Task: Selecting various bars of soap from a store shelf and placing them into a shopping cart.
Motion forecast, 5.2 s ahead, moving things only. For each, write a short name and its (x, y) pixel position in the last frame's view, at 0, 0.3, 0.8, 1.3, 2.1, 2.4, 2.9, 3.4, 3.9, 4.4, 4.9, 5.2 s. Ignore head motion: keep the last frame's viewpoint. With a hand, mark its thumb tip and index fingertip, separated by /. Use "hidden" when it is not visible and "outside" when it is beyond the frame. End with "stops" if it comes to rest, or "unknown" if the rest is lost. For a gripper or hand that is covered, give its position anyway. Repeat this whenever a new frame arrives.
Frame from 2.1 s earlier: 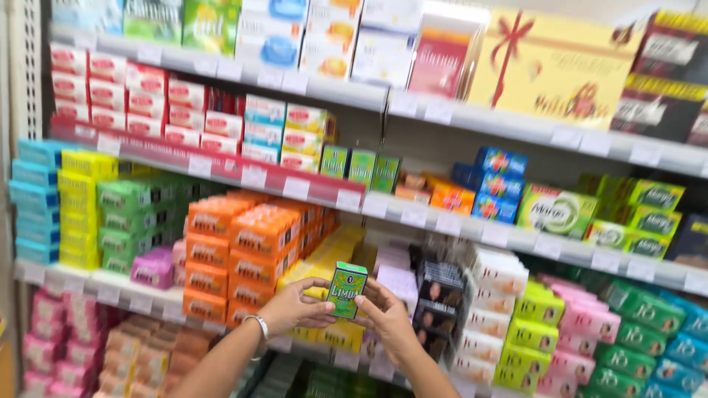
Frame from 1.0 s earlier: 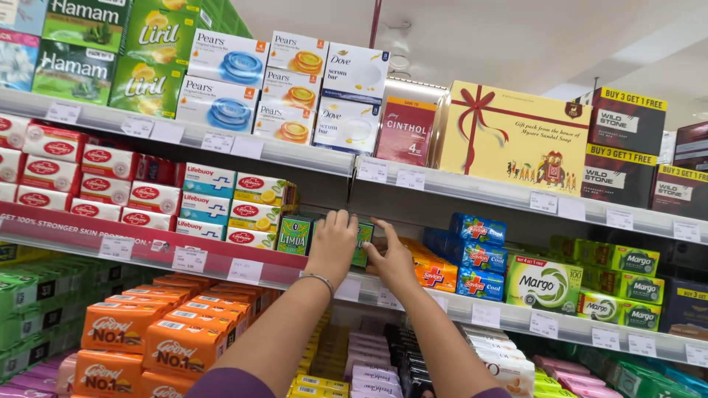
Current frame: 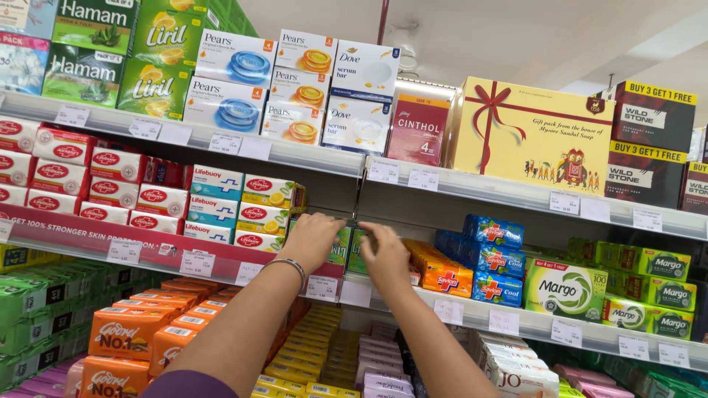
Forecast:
green Limda soap box: (357, 251) (342, 242) (344, 229) (344, 245) (364, 248) stops
left hand: (335, 241)/(342, 223) (334, 239)/(348, 219) (336, 237)/(330, 215) (329, 245)/(347, 216) (337, 330)/(337, 289) outside outside outside outside outside outside outside
right hand: (364, 239)/(366, 220) (340, 248)/(355, 229) (363, 229)/(369, 215) (353, 230)/(354, 220) (358, 335)/(353, 316) outside outside outside outside outside outside outside

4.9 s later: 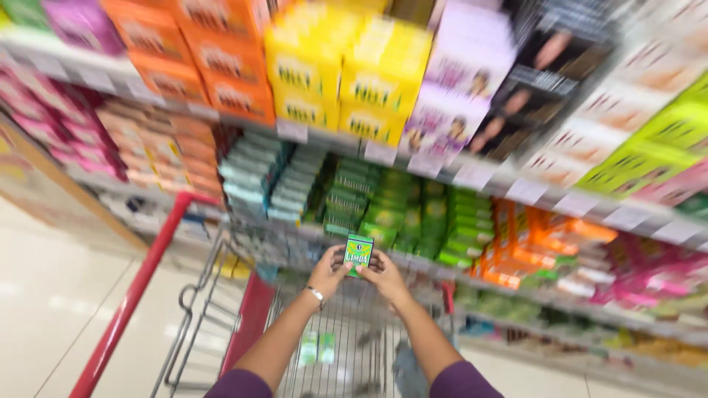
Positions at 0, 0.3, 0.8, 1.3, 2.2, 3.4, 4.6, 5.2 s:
green Limda soap box: (357, 255) (373, 174) outside outside outside hidden hidden hidden
left hand: (350, 264)/(346, 248) (361, 192)/(356, 164) outside outside outside (323, 269)/(317, 249) (337, 365)/(324, 358) (330, 370)/(326, 370)
right hand: (359, 268)/(362, 251) (373, 198)/(377, 166) outside outside outside (324, 258)/(319, 245) (338, 359)/(340, 357) (331, 363)/(339, 360)

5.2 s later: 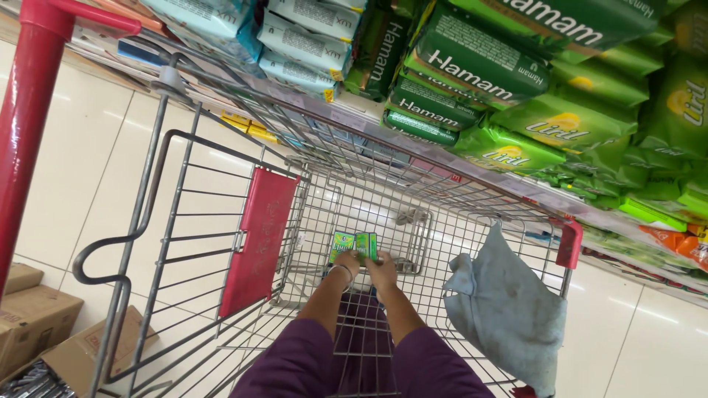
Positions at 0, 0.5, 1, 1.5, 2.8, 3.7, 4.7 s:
green Limda soap box: (366, 247) (374, 245) (390, 212) (615, 90) hidden hidden hidden
left hand: (363, 257)/(359, 254) (372, 245)/(370, 231) (380, 213)/(376, 187) (555, 144)/outside unknown
right hand: (366, 260)/(375, 253) (382, 244)/(391, 227) (403, 234)/(408, 207) (699, 219)/outside unknown

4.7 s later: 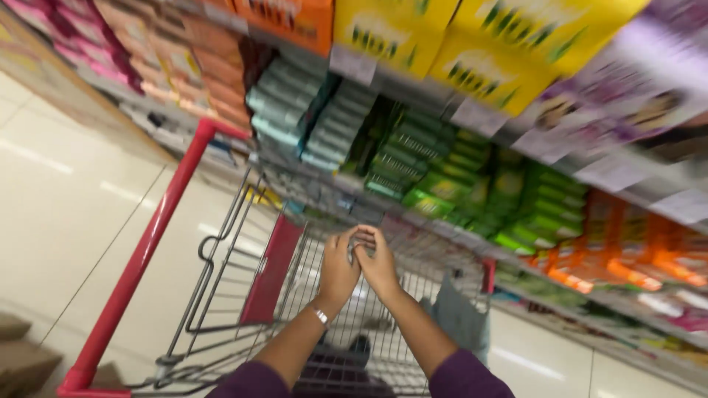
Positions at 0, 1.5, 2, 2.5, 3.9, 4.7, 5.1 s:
green Limda soap box: hidden (352, 249) (405, 164) hidden hidden hidden hidden
left hand: (358, 249)/(356, 227) (345, 250)/(342, 232) (389, 156)/(395, 128) unknown
right hand: (357, 244)/(359, 227) (357, 253)/(360, 240) (414, 178)/(421, 141) unknown

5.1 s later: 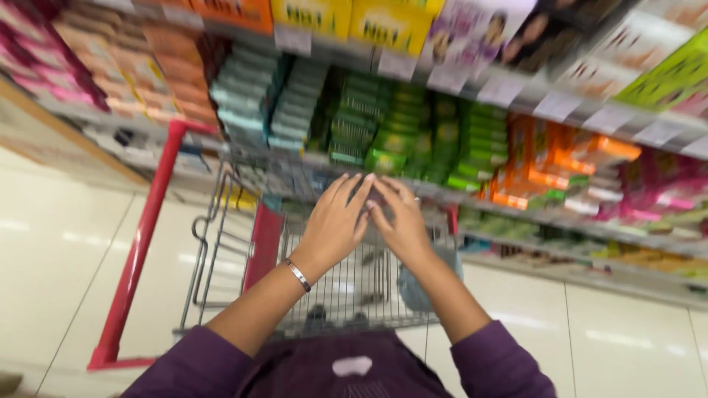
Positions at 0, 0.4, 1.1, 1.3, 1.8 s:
metal shopping cart with red handle: (326, 265) (326, 265) (327, 263) (323, 261) (298, 260)
left hand: (367, 213)/(370, 175) (337, 317)/(333, 290) (330, 336)/(321, 323) (316, 336)/(306, 328) (252, 343)/(253, 337)
right hand: (371, 208)/(376, 180) (343, 307)/(342, 290) (341, 335)/(339, 329) (333, 336)/(332, 325) (261, 349)/(262, 333)

